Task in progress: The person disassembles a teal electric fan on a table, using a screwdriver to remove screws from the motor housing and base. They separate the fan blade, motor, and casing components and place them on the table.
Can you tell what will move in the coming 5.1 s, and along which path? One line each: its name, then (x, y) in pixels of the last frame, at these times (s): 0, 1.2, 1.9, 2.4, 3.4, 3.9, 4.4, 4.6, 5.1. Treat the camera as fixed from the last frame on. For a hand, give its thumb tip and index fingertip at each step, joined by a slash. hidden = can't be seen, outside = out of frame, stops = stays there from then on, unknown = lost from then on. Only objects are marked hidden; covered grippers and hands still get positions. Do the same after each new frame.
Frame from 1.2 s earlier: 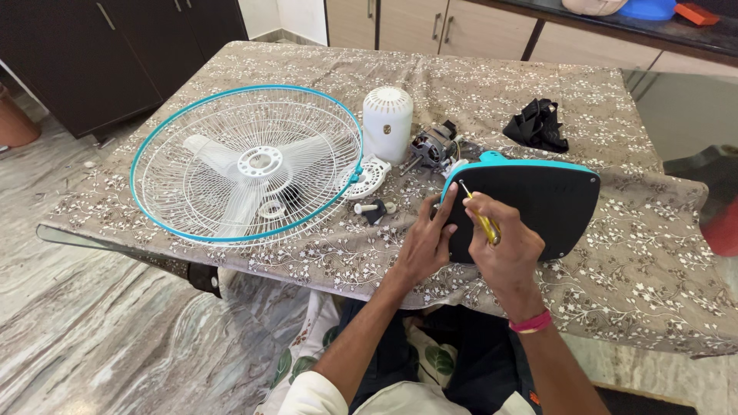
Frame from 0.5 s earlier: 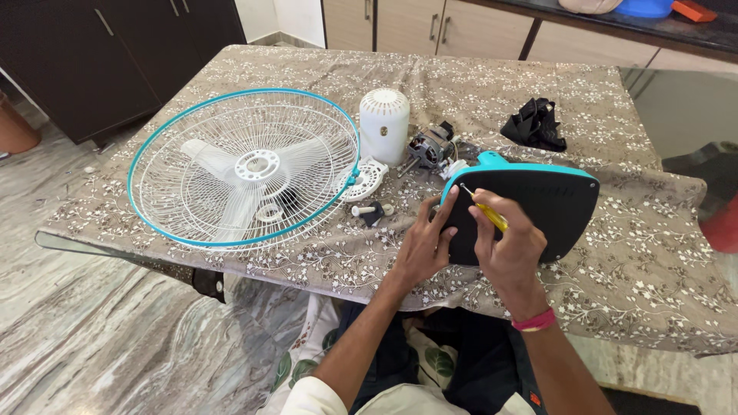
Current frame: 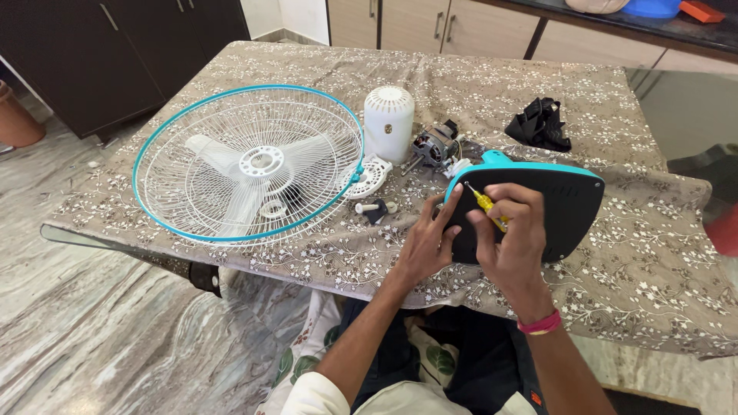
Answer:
yellow screwdriver: (490, 209) (486, 215) (510, 214) (509, 215) (507, 225) (501, 216) (493, 215) stops
right hand: (472, 209)/(495, 209) (474, 221)/(486, 222) (489, 204)/(517, 196) (489, 207)/(513, 198) (499, 226)/(493, 231) (474, 193)/(488, 190) (474, 195)/(483, 184) (472, 187)/(484, 190) (472, 187)/(484, 190)

